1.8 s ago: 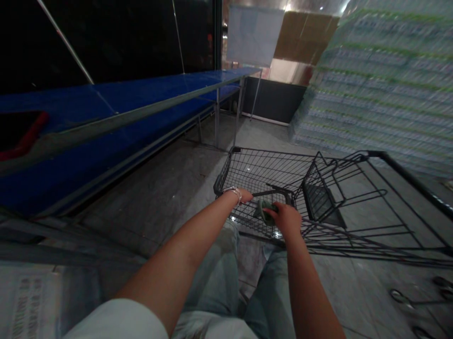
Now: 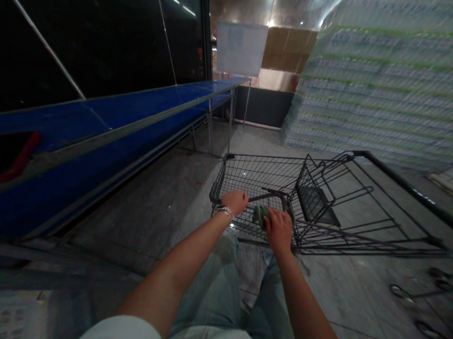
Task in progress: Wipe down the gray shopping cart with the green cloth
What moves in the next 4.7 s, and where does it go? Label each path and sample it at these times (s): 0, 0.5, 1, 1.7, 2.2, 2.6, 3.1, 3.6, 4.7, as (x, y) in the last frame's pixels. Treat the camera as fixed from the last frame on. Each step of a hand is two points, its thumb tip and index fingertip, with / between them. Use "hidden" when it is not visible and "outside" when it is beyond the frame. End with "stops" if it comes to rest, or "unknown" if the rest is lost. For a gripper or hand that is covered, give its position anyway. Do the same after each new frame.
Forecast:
green cloth: (260, 217) (283, 219) (229, 211) (256, 220) (325, 228) (317, 223) (216, 194) (255, 191) (334, 221)
gray shopping cart: (303, 202) (303, 202) (303, 202) (310, 200) (304, 199) (306, 197) (311, 197) (316, 199) (310, 194)
left hand: (246, 198)/(242, 202) (282, 222)/(278, 208) (232, 203)/(232, 203) (268, 210)/(261, 209) (380, 242)/(367, 237) (319, 223)/(313, 220) (221, 188)/(217, 188) (255, 170)/(250, 169) (332, 227)/(324, 219)
right hand: (268, 219)/(267, 213) (251, 262)/(245, 256) (424, 271)/(419, 264) (429, 216)/(450, 221) (401, 222)/(399, 218) (351, 239)/(348, 228) (325, 225)/(329, 227) (325, 223)/(329, 224) (331, 227)/(329, 222)

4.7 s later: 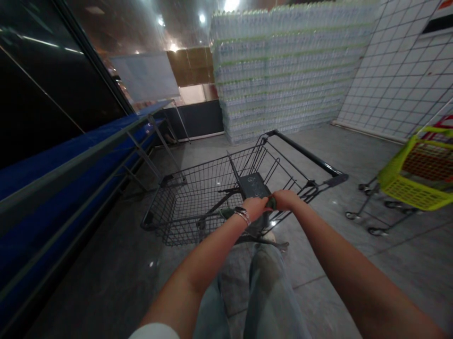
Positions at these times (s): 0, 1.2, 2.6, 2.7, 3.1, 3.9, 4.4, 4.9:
green cloth: (270, 202) (234, 216) (235, 219) (237, 219) (195, 229) (232, 221) (214, 232) (179, 247)
left hand: (269, 210)/(264, 205) (274, 212)/(270, 205) (280, 202)/(270, 207) (280, 205)/(270, 208) (187, 221)/(183, 225) (270, 204)/(264, 212) (214, 227)/(206, 226) (186, 231)/(179, 232)

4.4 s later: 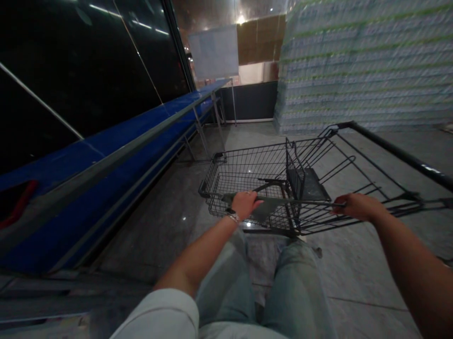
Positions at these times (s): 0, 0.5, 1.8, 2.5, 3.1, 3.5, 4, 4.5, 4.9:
green cloth: (260, 207) (227, 208) (226, 200) (231, 200) (234, 184) (228, 174) (237, 201) (268, 203) (315, 217)
left hand: (262, 202)/(253, 200) (235, 198)/(228, 197) (225, 193)/(221, 195) (264, 202)/(260, 199) (228, 134)/(232, 141) (229, 138)/(233, 143) (245, 186)/(241, 192) (277, 205)/(267, 198) (316, 207)/(315, 206)
right hand: (331, 211)/(336, 208) (330, 211)/(336, 209) (328, 212)/(331, 207) (326, 212)/(331, 206) (324, 211)/(329, 206) (323, 211)/(327, 206) (324, 211)/(327, 206) (325, 212)/(329, 208) (321, 212)/(319, 203)

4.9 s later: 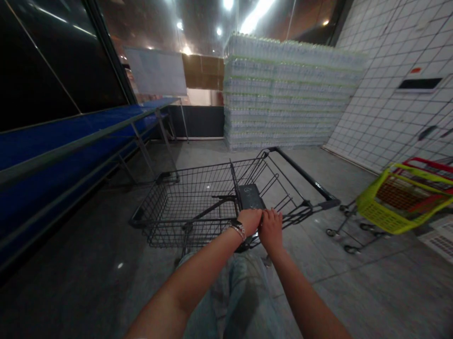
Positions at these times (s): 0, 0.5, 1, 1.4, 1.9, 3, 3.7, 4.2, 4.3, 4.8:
green cloth: (259, 226) (242, 224) (255, 224) (265, 225) (257, 221) (249, 227) (196, 237) (188, 236) (193, 232) (228, 232)
left hand: (259, 217)/(258, 216) (239, 228)/(245, 216) (225, 223)/(222, 224) (218, 223)/(214, 224) (208, 223)/(205, 224) (184, 230)/(179, 232) (177, 232)/(174, 231) (187, 235)/(193, 221) (191, 233)/(196, 221) (225, 221)/(228, 219)
right hand: (263, 221)/(261, 213) (242, 228)/(242, 208) (258, 224)/(261, 218) (269, 222)/(272, 217) (259, 214)/(261, 215) (254, 220)/(256, 216) (203, 230)/(205, 224) (191, 230)/(192, 224) (195, 228)/(196, 224) (233, 223)/(230, 220)

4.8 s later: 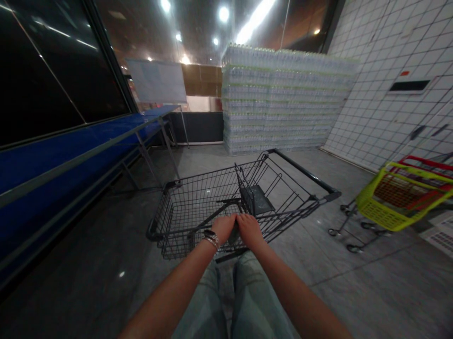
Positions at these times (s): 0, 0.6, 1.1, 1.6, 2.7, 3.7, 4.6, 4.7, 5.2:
green cloth: (234, 233) (260, 229) (214, 233) (179, 237) (225, 234) (281, 222) (208, 234) (197, 237) (161, 241)
left hand: (232, 222)/(234, 220) (257, 217)/(258, 217) (213, 225)/(217, 223) (178, 232)/(181, 230) (225, 227)/(224, 226) (278, 214)/(278, 214) (206, 227)/(209, 225) (196, 229)/(199, 226) (159, 235)/(164, 231)
right hand: (239, 223)/(236, 221) (265, 220)/(261, 216) (219, 231)/(218, 217) (183, 239)/(182, 223) (230, 229)/(227, 222) (282, 216)/(280, 210) (213, 234)/(210, 220) (202, 237)/(200, 221) (167, 244)/(164, 227)

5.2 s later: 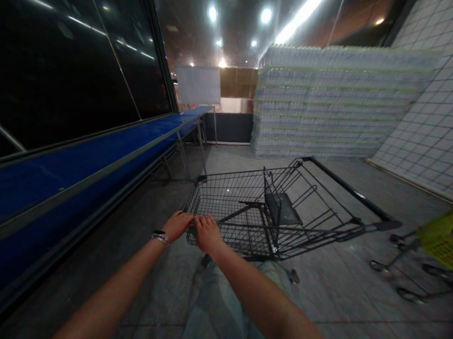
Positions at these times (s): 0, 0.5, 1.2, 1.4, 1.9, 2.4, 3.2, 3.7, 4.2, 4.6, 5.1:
green cloth: (193, 230) (219, 235) (298, 237) (307, 235) (270, 234) (215, 231) (222, 232) (300, 237) (280, 234) (222, 230) (220, 232)
left hand: (191, 224)/(195, 221) (217, 230)/(220, 224) (295, 230)/(294, 225) (305, 229)/(303, 227) (268, 229)/(267, 228) (215, 226)/(215, 221) (217, 230)/(222, 222) (222, 229)/(220, 226) (227, 233)/(222, 227) (223, 234)/(226, 217) (216, 229)/(213, 225)
right hand: (198, 233)/(196, 217) (220, 234)/(218, 223) (299, 234)/(295, 223) (308, 233)/(304, 224) (273, 235)/(270, 226) (220, 232)/(218, 220) (231, 227)/(229, 227) (309, 234)/(305, 228) (283, 229)/(283, 227) (226, 229)/(222, 215) (293, 225)/(293, 227)

